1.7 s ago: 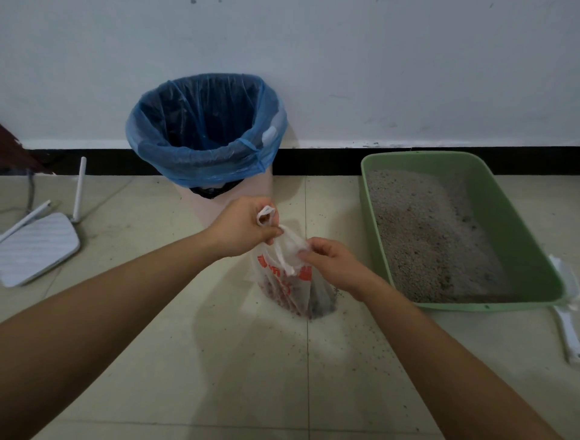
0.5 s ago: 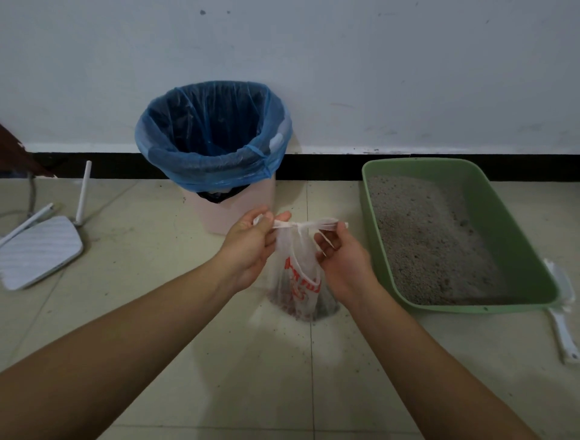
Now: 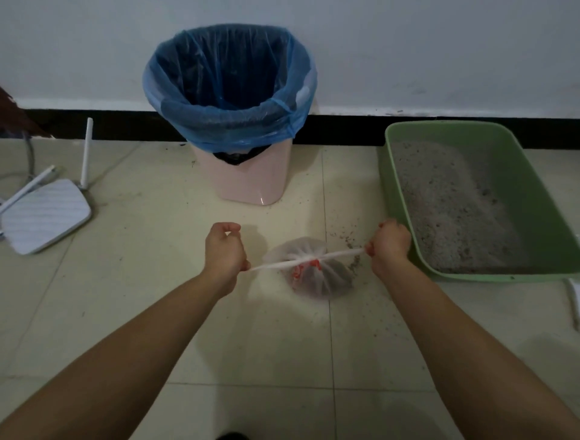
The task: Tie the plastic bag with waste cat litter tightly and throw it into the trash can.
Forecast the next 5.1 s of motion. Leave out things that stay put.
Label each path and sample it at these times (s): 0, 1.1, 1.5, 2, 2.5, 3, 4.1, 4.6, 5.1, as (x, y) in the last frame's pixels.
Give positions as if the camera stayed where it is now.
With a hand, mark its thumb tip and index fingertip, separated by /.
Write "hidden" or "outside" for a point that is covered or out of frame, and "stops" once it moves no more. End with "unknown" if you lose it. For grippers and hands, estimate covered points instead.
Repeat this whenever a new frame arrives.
small white plastic bag of waste litter: (311, 270) (311, 265) (308, 265) (303, 263) (303, 267) (305, 265) (295, 254) (289, 252) (281, 262)
left hand: (231, 236)/(240, 227) (294, 216)/(300, 228) (299, 236)/(309, 227) (291, 219)/(297, 225) (304, 229)/(307, 219) (302, 224)/(312, 236) (283, 232)/(261, 227) (273, 229)/(257, 226) (267, 224)/(265, 223)
right hand: (388, 228)/(376, 226) (334, 242)/(326, 254) (323, 239)/(328, 256) (318, 243)/(310, 242) (306, 240)/(304, 246) (313, 190)/(308, 196) (334, 251)/(323, 238) (292, 231)/(290, 209) (286, 233)/(290, 235)

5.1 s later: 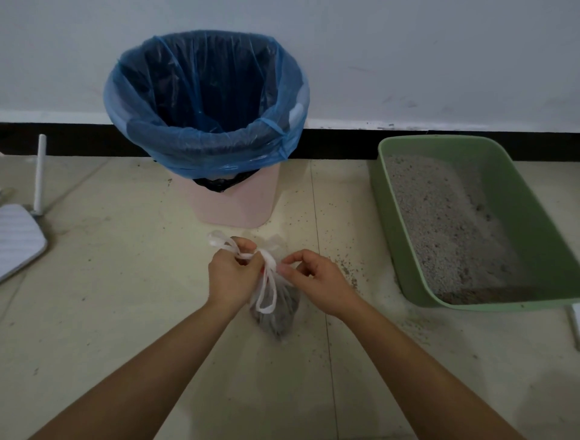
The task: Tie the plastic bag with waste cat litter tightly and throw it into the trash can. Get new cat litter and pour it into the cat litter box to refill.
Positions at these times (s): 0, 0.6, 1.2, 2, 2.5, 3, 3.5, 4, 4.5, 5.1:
small white plastic bag of waste litter: (275, 299) (272, 300) (277, 302) (275, 298) (283, 286) (325, 58) (215, 121) (224, 129) stops
left hand: (257, 255)/(254, 254) (266, 264)/(261, 256) (267, 263)/(262, 260) (233, 244)/(241, 254) (250, 251)/(259, 258) (192, 113)/(161, 77) (180, 123)/(149, 93) (183, 119)/(158, 92) outside unknown
right hand: (279, 267)/(283, 267) (279, 291)/(275, 283) (283, 258)/(282, 261) (300, 266)/(310, 257) (298, 262)/(298, 258) (383, 24)/(394, 18) (228, 118)/(237, 122) (292, 39)/(280, 28) outside unknown

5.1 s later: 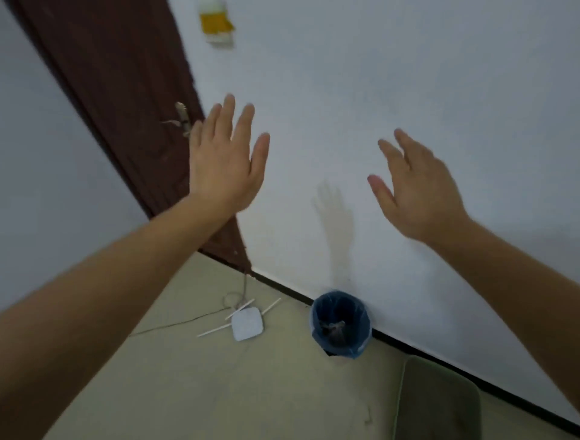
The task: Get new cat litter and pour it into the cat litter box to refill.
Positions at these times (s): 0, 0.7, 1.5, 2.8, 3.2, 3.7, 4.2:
left hand: (261, 136)/(243, 107) outside outside outside outside outside outside
right hand: (377, 174)/(390, 141) outside outside outside outside outside outside

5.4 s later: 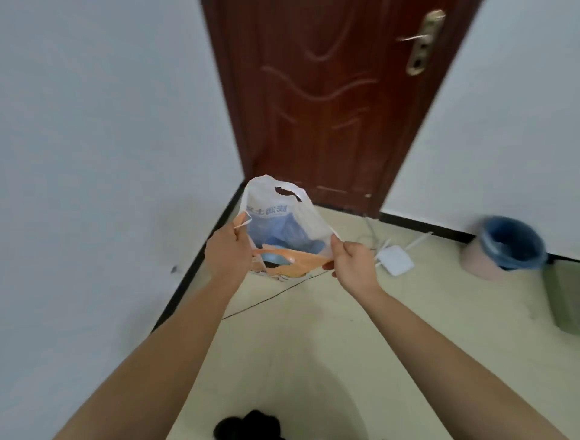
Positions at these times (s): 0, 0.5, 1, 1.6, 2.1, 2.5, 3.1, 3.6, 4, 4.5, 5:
orange, white and blue cat litter bag: (284, 231) (542, 254) outside outside outside outside outside outside outside outside outside
light blue plastic scoop: (275, 257) (275, 257) (275, 257) (275, 257) (275, 257) (275, 257) (275, 257) outside outside outside outside
left hand: (239, 219)/(243, 233) outside/(546, 216) outside outside outside outside outside outside outside outside outside
right hand: (334, 236)/(326, 263) outside outside outside outside outside outside outside outside outside outside

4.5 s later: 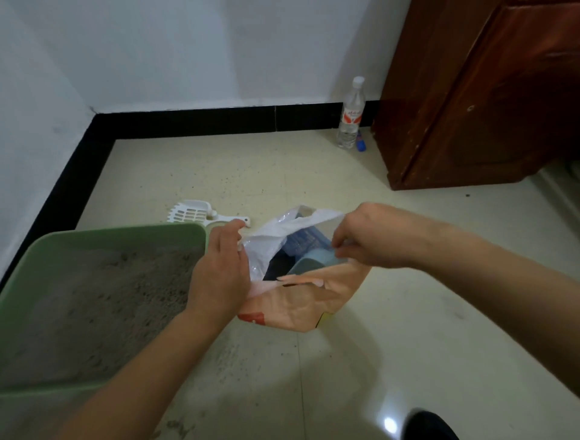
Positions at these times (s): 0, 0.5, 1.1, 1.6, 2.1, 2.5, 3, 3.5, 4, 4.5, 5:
orange, white and blue cat litter bag: (297, 274) (304, 275) (290, 284) (283, 280) (294, 280) (294, 278) (282, 290) (263, 330) (260, 340) (265, 334) (252, 344)
light blue plastic scoop: (315, 261) (316, 247) (308, 259) (287, 260) (306, 274) (308, 273) (296, 279) (271, 322) (273, 323) (280, 309) (263, 337)
left hand: (242, 248)/(243, 222) (273, 289)/(283, 278) (273, 301)/(274, 293) (266, 305)/(255, 293) (272, 282)/(254, 270) (276, 277)/(251, 263) (274, 295)/(256, 284) (227, 336)/(226, 321) (223, 342)/(207, 332) (218, 332)/(206, 312) (209, 339)/(206, 313)
right hand: (332, 249)/(331, 246) (342, 235)/(326, 224) (323, 255)/(328, 253) (305, 246)/(309, 241) (341, 261)/(343, 273) (345, 261)/(339, 270) (335, 271)/(322, 264) (297, 323)/(311, 312) (279, 317)/(296, 313) (289, 303)/(309, 303) (269, 327)/(284, 339)

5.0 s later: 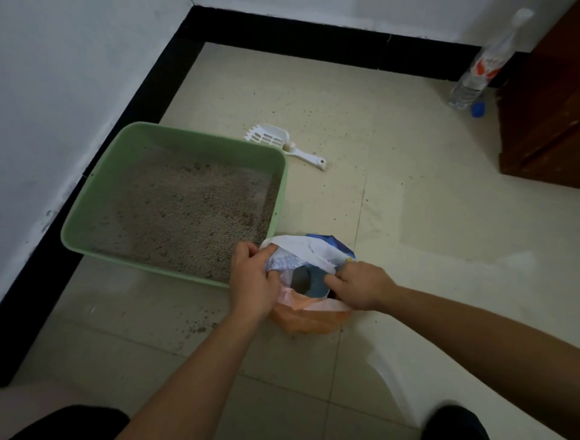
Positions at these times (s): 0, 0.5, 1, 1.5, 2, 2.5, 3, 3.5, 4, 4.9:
orange, white and blue cat litter bag: (308, 285) (325, 281) (334, 286) (330, 297) (310, 296) (299, 302) (309, 295) (318, 283) (320, 267) (320, 288)
light blue plastic scoop: (311, 281) (338, 269) (345, 273) (348, 263) (347, 253) (232, 191) (235, 182) (408, 250) (452, 342) (421, 267)
left hand: (269, 266)/(271, 241) (288, 254)/(288, 221) (286, 249)/(289, 215) (267, 251)/(290, 189) (265, 266)/(265, 211) (256, 282)/(246, 258) (255, 272)/(253, 260) (243, 257)/(241, 252) (244, 238)/(242, 234) (264, 243)/(255, 215)
right hand: (327, 275)/(339, 291) (373, 271)/(395, 291) (394, 285)/(422, 302) (402, 271)/(433, 302) (415, 286)/(442, 326) (258, 204)/(272, 202) (274, 199)/(287, 205) (419, 282)/(407, 287) (421, 249)/(412, 224) (384, 282)/(406, 268)

